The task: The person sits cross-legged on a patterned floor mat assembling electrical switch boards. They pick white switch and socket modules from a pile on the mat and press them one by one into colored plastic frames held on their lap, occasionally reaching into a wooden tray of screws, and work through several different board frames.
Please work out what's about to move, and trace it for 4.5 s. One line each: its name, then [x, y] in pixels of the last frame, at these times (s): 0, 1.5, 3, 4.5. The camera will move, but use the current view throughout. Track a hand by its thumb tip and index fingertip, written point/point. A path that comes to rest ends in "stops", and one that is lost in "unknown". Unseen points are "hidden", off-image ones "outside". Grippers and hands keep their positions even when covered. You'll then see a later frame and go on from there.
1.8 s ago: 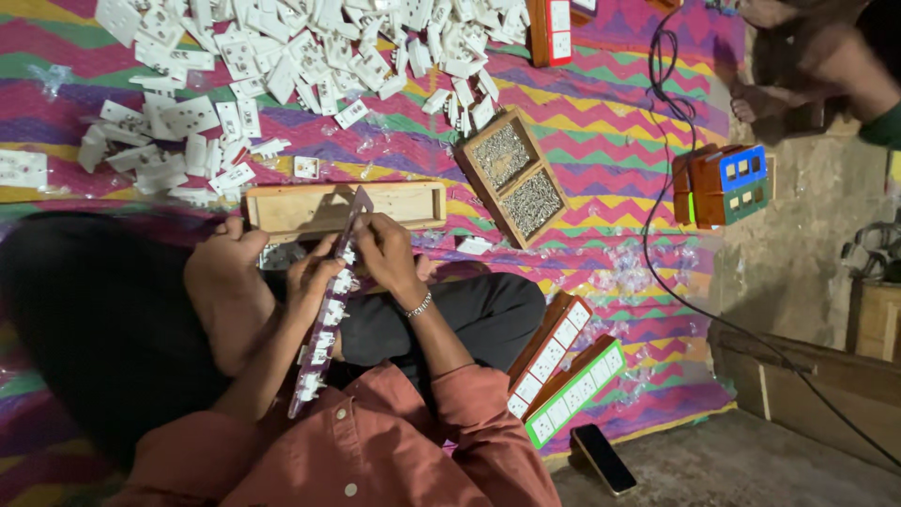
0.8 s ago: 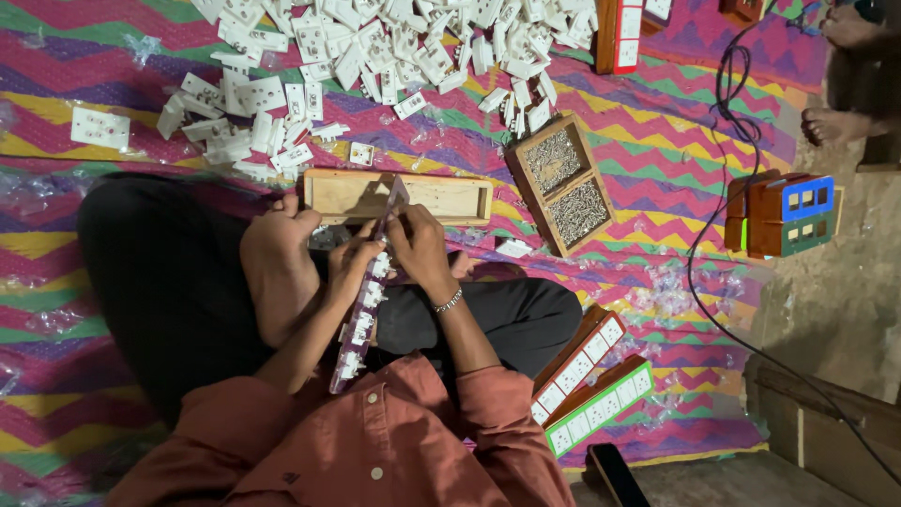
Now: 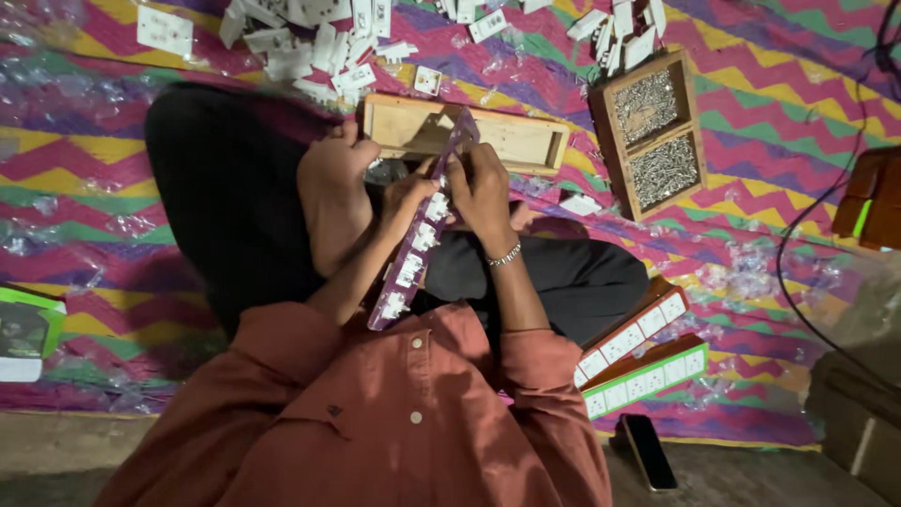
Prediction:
purple switch board frame: [421, 225] [425, 225] [400, 243] [403, 257]
white socket module: hidden hidden [529, 220] [498, 242]
left hand: [433, 184]/[444, 160] [437, 192]/[451, 168] [451, 264]/[477, 185] [484, 266]/[497, 217]
right hand: [454, 161]/[460, 152] [459, 159]/[465, 157] [544, 210]/[532, 198] [656, 132]/[657, 116]

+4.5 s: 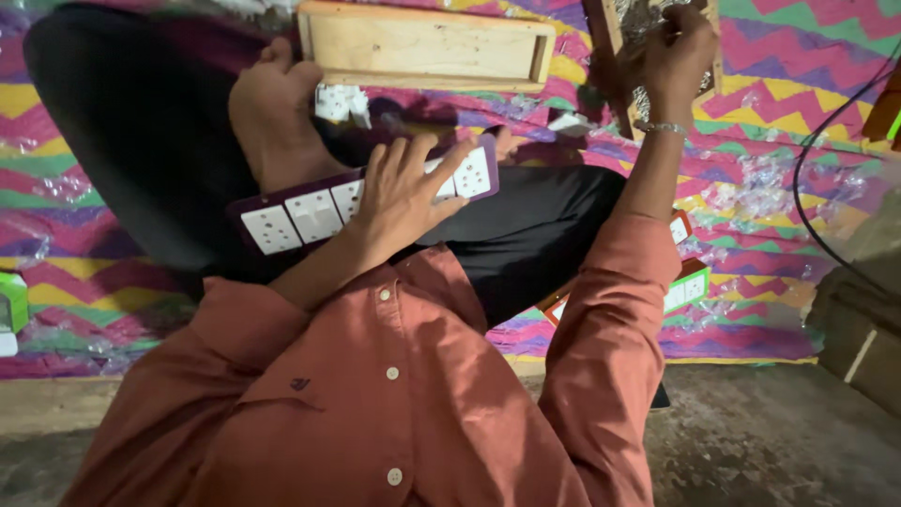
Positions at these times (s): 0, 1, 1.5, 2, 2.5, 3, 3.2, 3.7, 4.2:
white socket module: [472, 172] [470, 168] [472, 167] [473, 170] [474, 174] [475, 172] [475, 171] [470, 166] [469, 136]
left hand: [459, 201]/[468, 144] [453, 196]/[457, 147] [460, 196]/[459, 146] [459, 199]/[454, 152] [460, 199]/[458, 152] [462, 198]/[459, 148] [462, 213]/[471, 154] [431, 227]/[461, 149] [432, 195]/[456, 116]
right hand: [660, 22]/outside [664, 44]/[674, 40] [683, 45]/[689, 36] [485, 162]/[487, 148] [477, 162]/[481, 149] [488, 151]/[496, 130] [545, 99]/[547, 100] outside outside

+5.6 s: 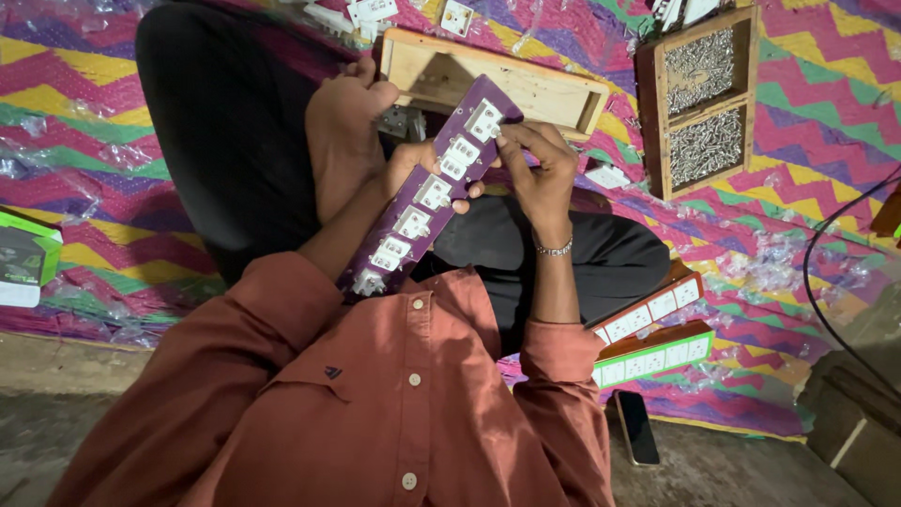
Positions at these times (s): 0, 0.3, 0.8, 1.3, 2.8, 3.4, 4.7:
purple switch board frame: [431, 192] [431, 192] [431, 192] [432, 192] [431, 191] [429, 196] [449, 182]
white socket module: [484, 121] [485, 122] [485, 123] [485, 123] [479, 118] [474, 123] [517, 128]
left hand: [436, 165]/[489, 143] [436, 166]/[489, 145] [434, 168]/[491, 145] [436, 167]/[489, 147] [426, 162]/[484, 140] [422, 163]/[474, 149] [488, 216]/[509, 115]
right hand: [502, 139]/[504, 128] [503, 140]/[507, 132] [497, 142]/[509, 139] [501, 144]/[503, 130] [511, 167]/[523, 140] [489, 171]/[492, 126] [680, 136]/[690, 124]

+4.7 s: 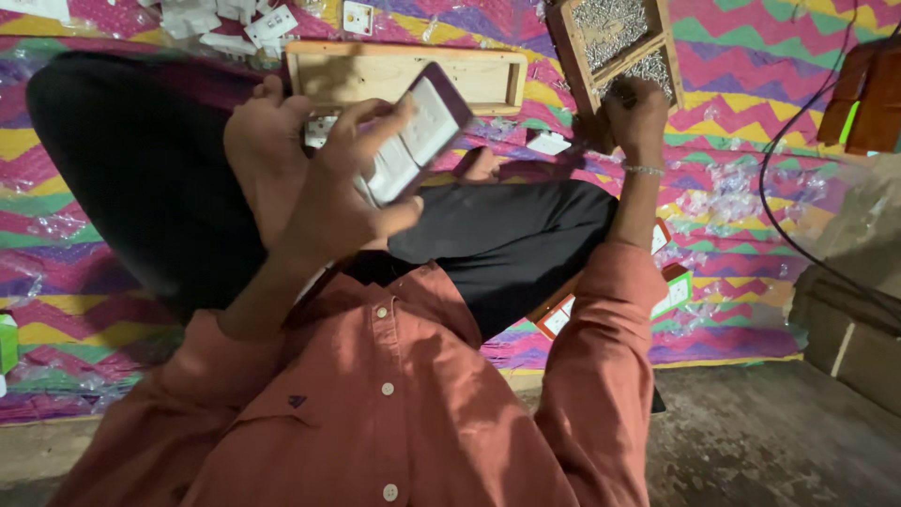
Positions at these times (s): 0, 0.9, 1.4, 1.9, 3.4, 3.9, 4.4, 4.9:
purple switch board frame: [373, 183] [338, 190] [336, 190] [344, 189] [349, 183] [361, 204] [366, 205] [373, 204]
white socket module: [427, 115] [423, 127] [424, 129] [426, 128] [429, 122] [401, 109] [399, 115] [409, 120]
left hand: [422, 208]/[414, 104] [403, 191]/[415, 154] [404, 191]/[416, 154] [403, 191]/[416, 155] [407, 181]/[439, 143] [355, 162]/[334, 101] [369, 161]/[382, 107] [381, 162]/[394, 109]
right hand: [611, 89]/[618, 75] [634, 77]/[638, 77] [474, 128]/[471, 125] [476, 122]/[475, 122] [531, 112]/[529, 102] [600, 16]/[596, 2] [597, 14]/[600, 5] [419, 121]/[420, 106]

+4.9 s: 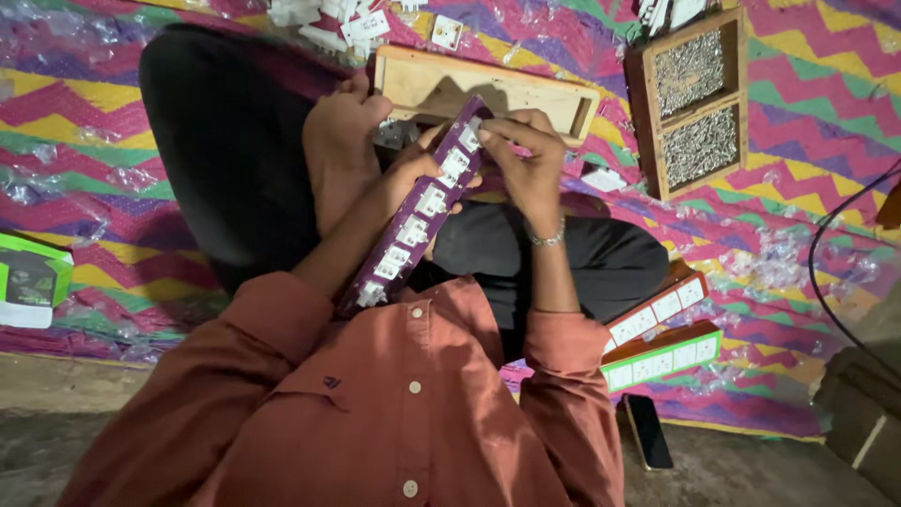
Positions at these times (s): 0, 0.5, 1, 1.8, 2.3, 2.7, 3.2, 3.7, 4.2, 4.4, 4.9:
right hand: [484, 138]/[487, 124] [478, 135]/[479, 121] [482, 140]/[482, 127] [482, 165]/[490, 127] [486, 170]/[492, 128] [486, 165]/[500, 123] [486, 165]/[495, 125] [494, 147]/[504, 124] [475, 132]/[482, 125] [474, 124]/[479, 122] [478, 122]/[483, 114]

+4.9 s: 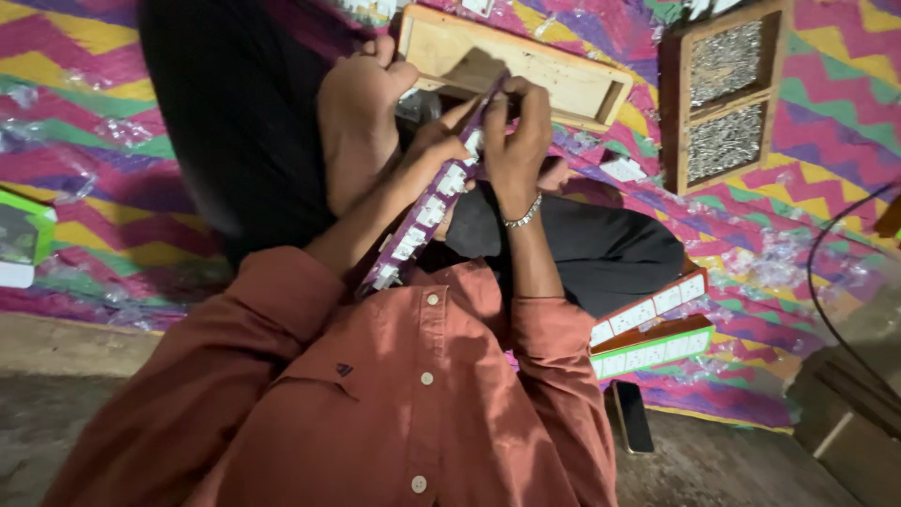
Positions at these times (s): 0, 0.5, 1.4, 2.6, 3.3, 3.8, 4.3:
purple switch board frame: [436, 187] [523, 155] [510, 74] [506, 66] [511, 69] stops
white socket module: hidden [620, 119] [604, 98] stops
left hand: [464, 153]/[486, 99] [544, 196]/[603, 137] [506, 132]/[574, 48] [430, 97]/[457, 7] [489, 38]/[468, 3] [468, 40]/[468, 1] outside
right hand: [504, 98]/[511, 89] [691, 109]/[662, 98] [707, 121]/[681, 111] [581, 68]/[625, 76] [619, 58]/[638, 66] [619, 61]/[642, 66] [543, 105]/[631, 31]

